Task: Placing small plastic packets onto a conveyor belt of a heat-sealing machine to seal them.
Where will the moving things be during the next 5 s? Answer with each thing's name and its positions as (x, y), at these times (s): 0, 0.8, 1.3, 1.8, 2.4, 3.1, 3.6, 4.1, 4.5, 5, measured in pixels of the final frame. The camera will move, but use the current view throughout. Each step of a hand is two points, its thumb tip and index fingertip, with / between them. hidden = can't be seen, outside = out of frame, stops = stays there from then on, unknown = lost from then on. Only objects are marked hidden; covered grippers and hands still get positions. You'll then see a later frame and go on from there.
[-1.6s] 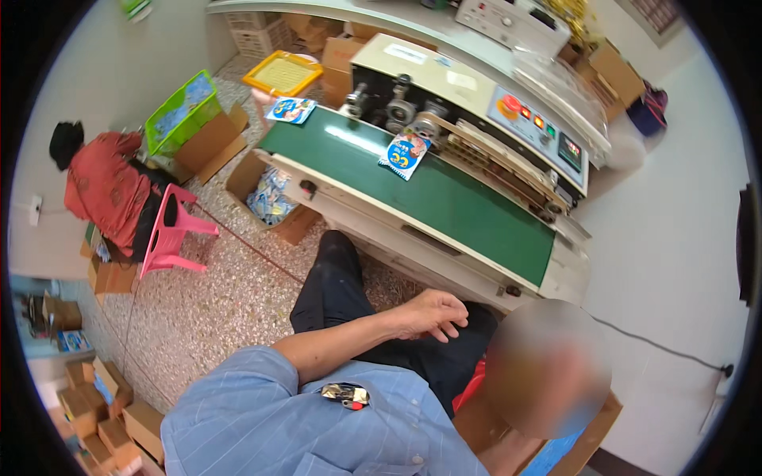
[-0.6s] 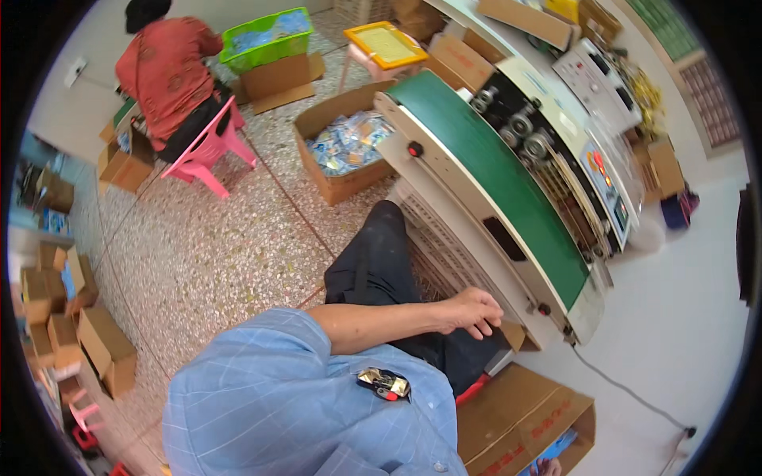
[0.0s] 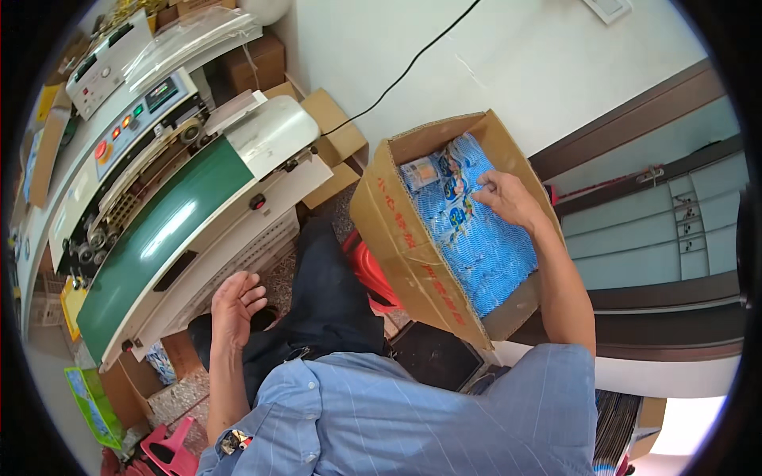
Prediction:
stack of blue candy packets: hidden hidden hidden hidden (461, 158) (475, 153) (257, 201) (147, 250) (145, 252) (136, 237)
blue candy packet: hidden hidden hidden hidden hidden hidden hidden (175, 225) (196, 186) (216, 147)
left hand: (239, 276)/(247, 273) (254, 266)/(261, 267) (261, 264)/(269, 264) (263, 267)/(268, 267) (266, 266)/(273, 265) (305, 159)/(334, 136) (289, 222)/(283, 187) (165, 246)/(161, 227) (156, 245)/(151, 231) (162, 230)/(154, 221)
right hand: (480, 197)/(484, 188) (427, 180)/(427, 168) (454, 163)/(461, 154) (456, 164)/(464, 143) (456, 163)/(461, 152) (498, 176)/(480, 129) (271, 181)/(238, 126) (186, 217)/(192, 218) (200, 184)/(198, 178) (216, 145)/(217, 147)

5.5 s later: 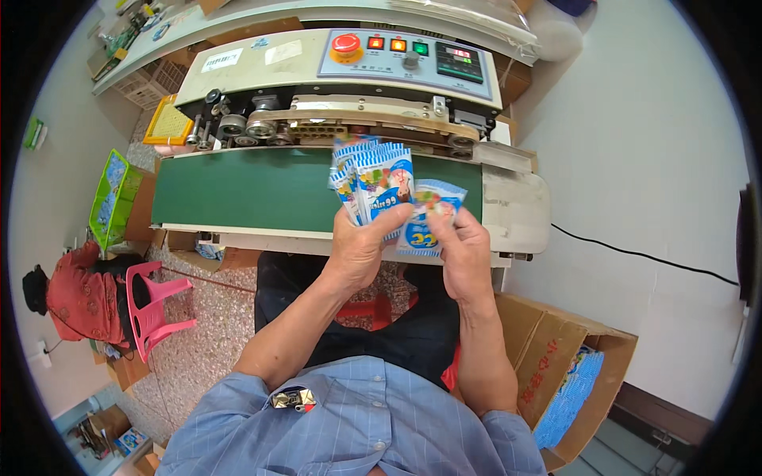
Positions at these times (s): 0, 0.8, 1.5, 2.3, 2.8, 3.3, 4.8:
stack of blue candy packets: (374, 184) (356, 182) (360, 189) (368, 191) (364, 175) (383, 183) (407, 190)
blue candy packet: (431, 218) (403, 151) (403, 151) hidden hidden hidden hidden
blue candy packet: hidden (394, 195) (474, 180) (280, 163) (280, 163) hidden hidden
blue candy packet: hidden hidden (392, 197) (487, 195) (417, 150) (417, 150) hidden
blue candy packet: hidden hidden hidden hidden (409, 194) (481, 179) (196, 166)
blue candy packet: hidden hidden hidden hidden hidden (404, 190) (328, 162)
left hand: (408, 213)/(397, 183) (399, 205)/(386, 182) (397, 206)/(394, 186) (397, 202)/(394, 187) (415, 201)/(400, 173) (411, 194)/(405, 182) (424, 202)/(425, 195)
right hand: (437, 214)/(427, 205) (450, 174)/(433, 177) (485, 175)/(475, 180) (497, 198)/(489, 198) (459, 173)/(448, 175) (490, 178)/(479, 182) (491, 195)/(478, 190)

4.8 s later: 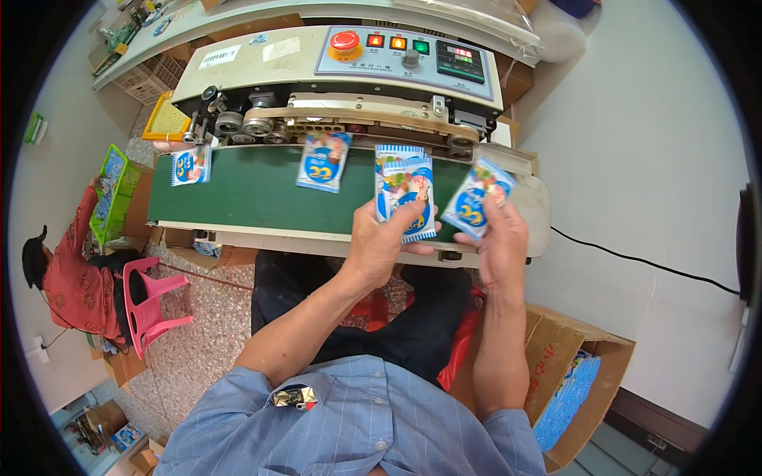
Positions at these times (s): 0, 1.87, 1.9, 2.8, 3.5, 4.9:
stack of blue candy packets: (404, 190) (410, 183) (409, 183) (435, 179) (278, 197) hidden
blue candy packet: (479, 198) (158, 167) (158, 167) hidden hidden hidden
blue candy packet: hidden (473, 178) (466, 178) (255, 161) (255, 161) hidden
blue candy packet: hidden hidden hidden hidden (567, 371) (488, 197)
left hand: (421, 203)/(423, 195) (408, 185)/(422, 192) (409, 185)/(423, 193) (449, 260)/(453, 264) (436, 302)/(438, 301) (396, 291)/(401, 295)
right hand: (490, 197)/(477, 191) (484, 170)/(470, 172) (477, 166)/(464, 170) (446, 173)/(440, 177) (557, 368)/(574, 360) (489, 184)/(484, 180)

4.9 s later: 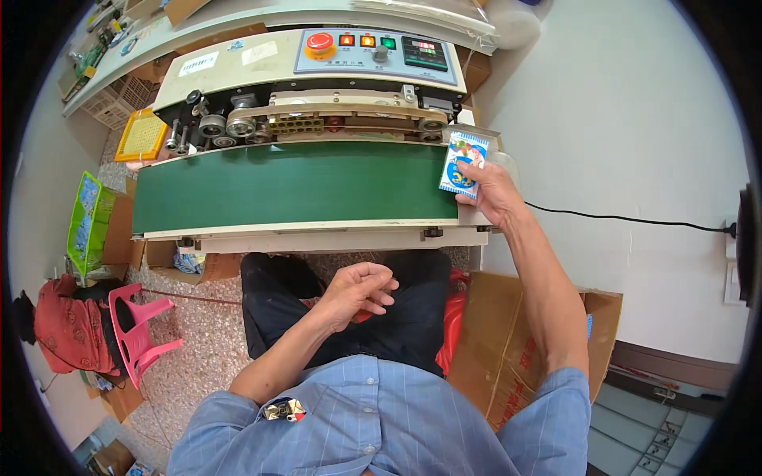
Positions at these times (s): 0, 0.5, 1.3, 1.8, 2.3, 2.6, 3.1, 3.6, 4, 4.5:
blue candy packet: (463, 165) (390, 152) (309, 235) (309, 235) hidden hidden hidden hidden hidden hidden
stack of blue candy packets: hidden hidden hidden hidden hidden (528, 368) (567, 389) (555, 314) (397, 200) (369, 186)
blue candy packet: hidden hidden hidden hidden hidden hidden hidden hidden (451, 214) (460, 173)
left hand: (386, 272)/(391, 277) (378, 269)/(383, 274) (406, 290)/(408, 290) (409, 290)/(411, 290) (414, 296)/(415, 296) (422, 298)/(422, 298) (569, 386)/(599, 330) (558, 334)/(570, 301) (431, 210)/(429, 188) (385, 189)/(387, 175)
right hand: (460, 162)/(456, 160) (401, 143)/(393, 147) (574, 339)/(588, 335) (533, 378)/(552, 369) (515, 380)/(527, 371) (520, 375)/(530, 377) (580, 399)/(587, 402) (620, 286)/(616, 262) (450, 211)/(447, 194) (460, 176)/(460, 171)

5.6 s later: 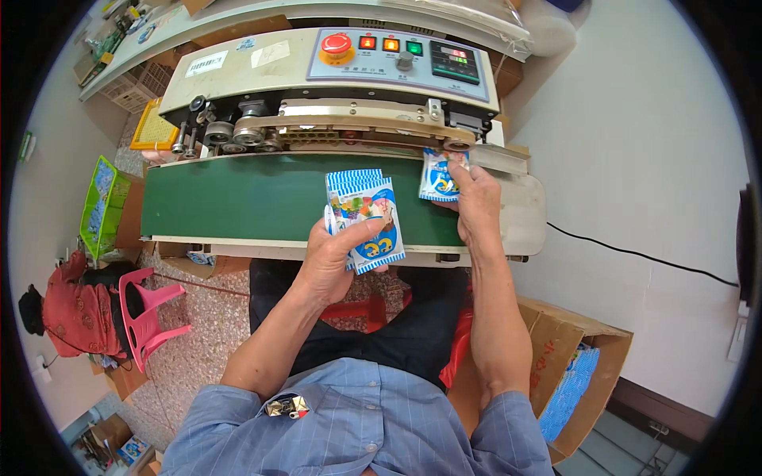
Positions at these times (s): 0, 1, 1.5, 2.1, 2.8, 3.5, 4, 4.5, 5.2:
stack of blue candy packets: (363, 220) (372, 224) (341, 217) (337, 237) (362, 219) (377, 234) (391, 209) (384, 206) (382, 206)
blue candy packet: (443, 175) (207, 171) (207, 171) hidden hidden hidden hidden hidden hidden
blue candy packet: hidden (483, 192) (373, 161) (373, 161) (373, 161) hidden hidden hidden hidden
blue candy packet: hidden hidden hidden (478, 203) (405, 171) (405, 171) (405, 171) hidden hidden
blue candy packet: hidden hidden hidden hidden hidden (417, 235) (481, 185) (359, 167) (359, 167)
blue candy packet: hidden hidden hidden hidden hidden hidden (410, 206) (426, 205) (465, 180)
left hand: (377, 221)/(379, 206) (389, 232)/(386, 210) (376, 221)/(367, 200) (372, 228)/(372, 213) (384, 216)/(385, 201) (405, 235)/(399, 216) (406, 210)/(402, 195) (415, 207)/(402, 189) (402, 206)/(394, 194)
right hand: (453, 161)/(445, 166) (489, 182)/(479, 180) (438, 175)/(432, 174) (492, 198)/(479, 191) (433, 168)/(424, 170) (441, 229)/(435, 221) (485, 180)/(479, 176) (446, 194)/(431, 193) (475, 167)/(464, 173)

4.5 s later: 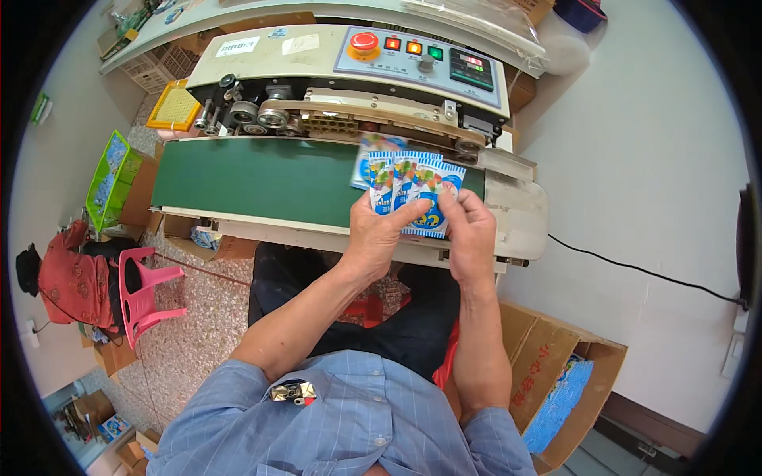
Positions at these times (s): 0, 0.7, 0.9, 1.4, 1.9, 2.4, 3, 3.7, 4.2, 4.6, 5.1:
stack of blue candy packets: (399, 187) (396, 190) (392, 181) (415, 190) (439, 197) (440, 197) (495, 189) (263, 173) (263, 173) (263, 173) hidden
blue candy packet: (435, 200) (474, 182) (434, 153) (434, 153) (434, 153) (434, 153) hidden hidden hidden hidden hidden
blue candy packet: hidden (416, 196) (427, 192) (481, 184) (366, 160) (366, 160) (366, 160) hidden hidden hidden hidden
blue candy packet: hidden hidden hidden hidden hidden (473, 205) (520, 204) (476, 169) (328, 180) stops
left hand: (425, 200)/(414, 183) (413, 198)/(405, 187) (421, 194)/(413, 185) (424, 195)/(429, 196) (440, 208)/(445, 202) (450, 210)/(448, 201) (464, 223)/(450, 213) (422, 244)/(423, 242) (371, 274)/(376, 269) (389, 295)/(392, 289) (417, 302)/(418, 298)
right hand: (455, 191)/(441, 190) (483, 171)/(473, 177) (468, 164)/(456, 170) (481, 179)/(474, 179) (456, 204)/(447, 204) (463, 208)/(457, 197) (504, 201)/(503, 193) (466, 165)/(464, 165) (479, 218)/(482, 213) (600, 397)/(599, 394) (516, 412)/(535, 406)

